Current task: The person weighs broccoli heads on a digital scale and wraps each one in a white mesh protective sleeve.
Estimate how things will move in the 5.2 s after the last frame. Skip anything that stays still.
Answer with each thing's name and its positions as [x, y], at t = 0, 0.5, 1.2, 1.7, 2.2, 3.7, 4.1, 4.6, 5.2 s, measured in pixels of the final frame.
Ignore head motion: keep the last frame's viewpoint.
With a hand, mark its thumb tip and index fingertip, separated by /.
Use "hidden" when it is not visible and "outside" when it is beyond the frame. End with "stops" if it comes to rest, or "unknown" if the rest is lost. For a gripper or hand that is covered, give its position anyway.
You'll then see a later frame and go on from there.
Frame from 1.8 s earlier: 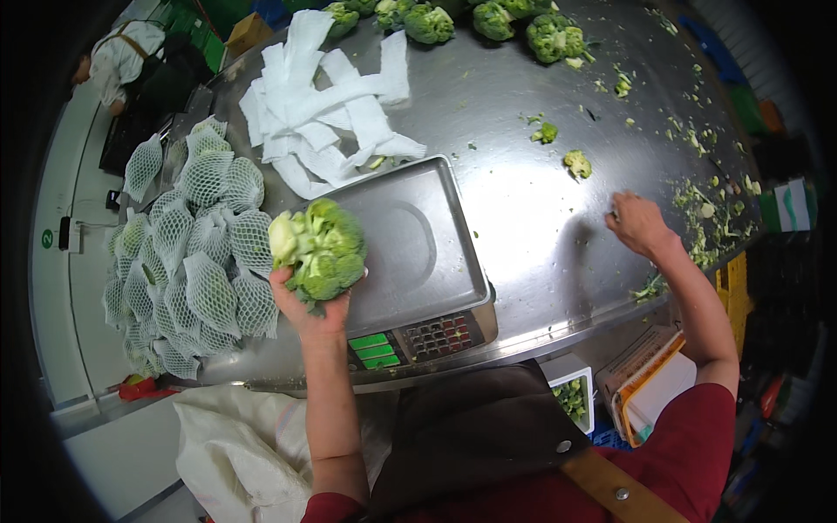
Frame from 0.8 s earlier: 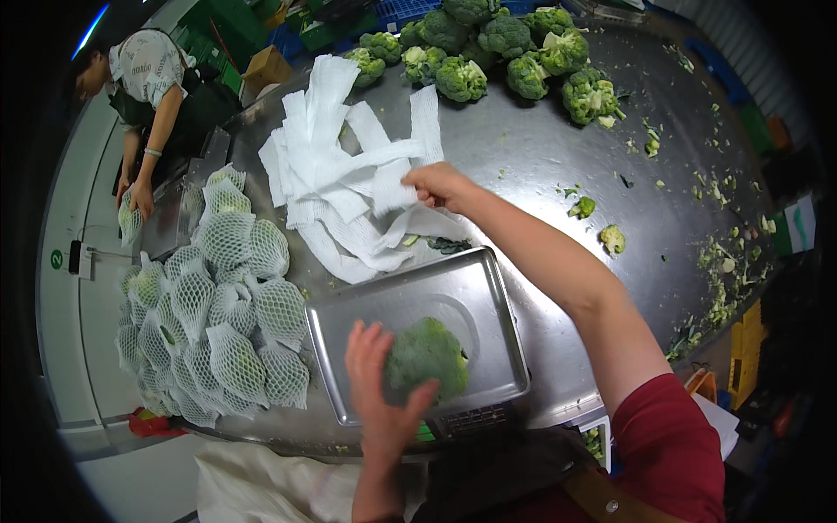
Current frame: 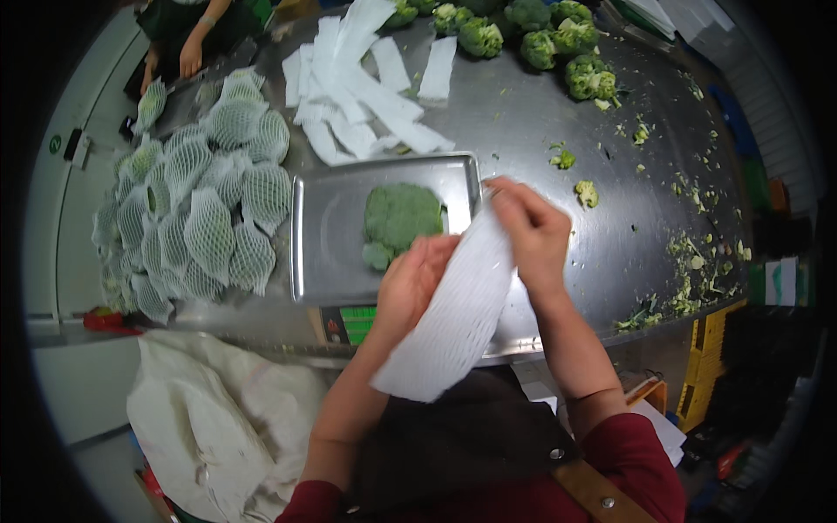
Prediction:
broccoli head: [403, 220] [403, 220] [403, 220] [399, 315] [191, 190] [153, 144] stops
white foam mesh sleeve: [454, 307] [558, 285] [408, 237] [399, 306] [186, 195] [153, 144] stops
white foam mesh sleeve: [438, 68] [438, 68] [438, 68] [438, 68] [438, 68] [438, 68] [442, 61] [574, 184] [459, 351]
left hand: [440, 248]/[463, 241] [425, 265]/[437, 267] [354, 217]/[346, 206] [352, 252]/[393, 254] [172, 214]/[183, 190] [383, 238]/[350, 184] [381, 237]/[345, 185] [380, 193]/[386, 172] [460, 264]/[456, 237]
right hand: [488, 211]/[482, 196] [506, 261]/[485, 260] [456, 217]/[461, 187] [455, 239]/[426, 253] [396, 234]/[392, 244] [438, 119]/[440, 108] [441, 108]/[444, 87] [584, 117]/[571, 108] [462, 248]/[458, 230]

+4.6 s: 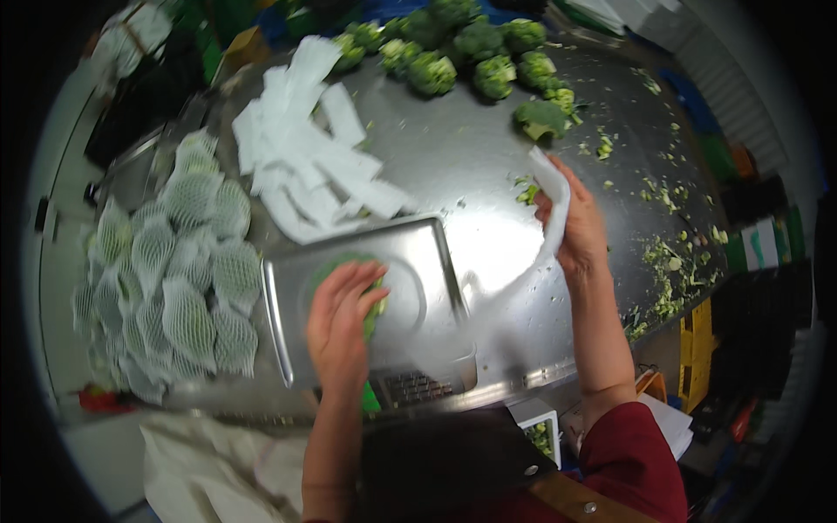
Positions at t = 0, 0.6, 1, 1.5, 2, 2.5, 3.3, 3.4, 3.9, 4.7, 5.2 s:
broccoli head: [360, 290] [360, 290] [360, 290] [360, 290] [360, 290] [340, 362] [118, 209] stops
broccoli head: [540, 120] [540, 120] [540, 120] [540, 120] [540, 120] [540, 120] [540, 120] [534, 117] [359, 298] [361, 314] [361, 314]
white foam mesh sleeve: [547, 242] [455, 421] [410, 431] [392, 371] [353, 340] [337, 371] [118, 209] stops
white foam mesh sleeve: [356, 186] [356, 186] [356, 186] [356, 186] [356, 186] [356, 186] [356, 186] [356, 186] [356, 186] [334, 260] [433, 387]
left hand: [351, 295]/[352, 266] [442, 343]/[433, 315] [331, 346]/[334, 350] [374, 377]/[372, 364] [273, 324]/[296, 307] [307, 363]/[325, 341] [94, 277]/[100, 268] [96, 277]/[103, 269] [367, 326]/[334, 242] [294, 297]/[290, 263] [433, 354]/[445, 339]
right hand: [553, 173]/[536, 160] [441, 327]/[435, 312] [389, 357]/[374, 367] [410, 341]/[384, 337] [379, 305]/[371, 295] [386, 344]/[369, 364] [530, 128]/[543, 93] [537, 132]/[547, 102] [394, 299]/[343, 261] [402, 311]/[382, 293] [444, 300]/[440, 278]

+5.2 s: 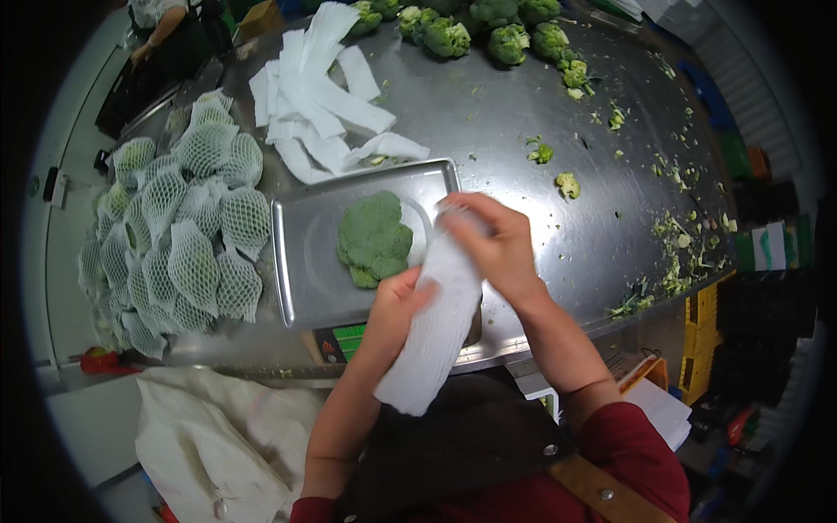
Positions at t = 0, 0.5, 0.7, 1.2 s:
white foam mesh sleeve: [434, 318] [528, 264] [413, 370] [378, 249]
left hand: [436, 284]/[450, 272] [384, 277]/[399, 274] [351, 289]/[374, 291] [318, 255]/[332, 251]
right hand: [449, 220]/[447, 201] [472, 242]/[445, 245] [428, 323]/[408, 317] [403, 199]/[392, 172]

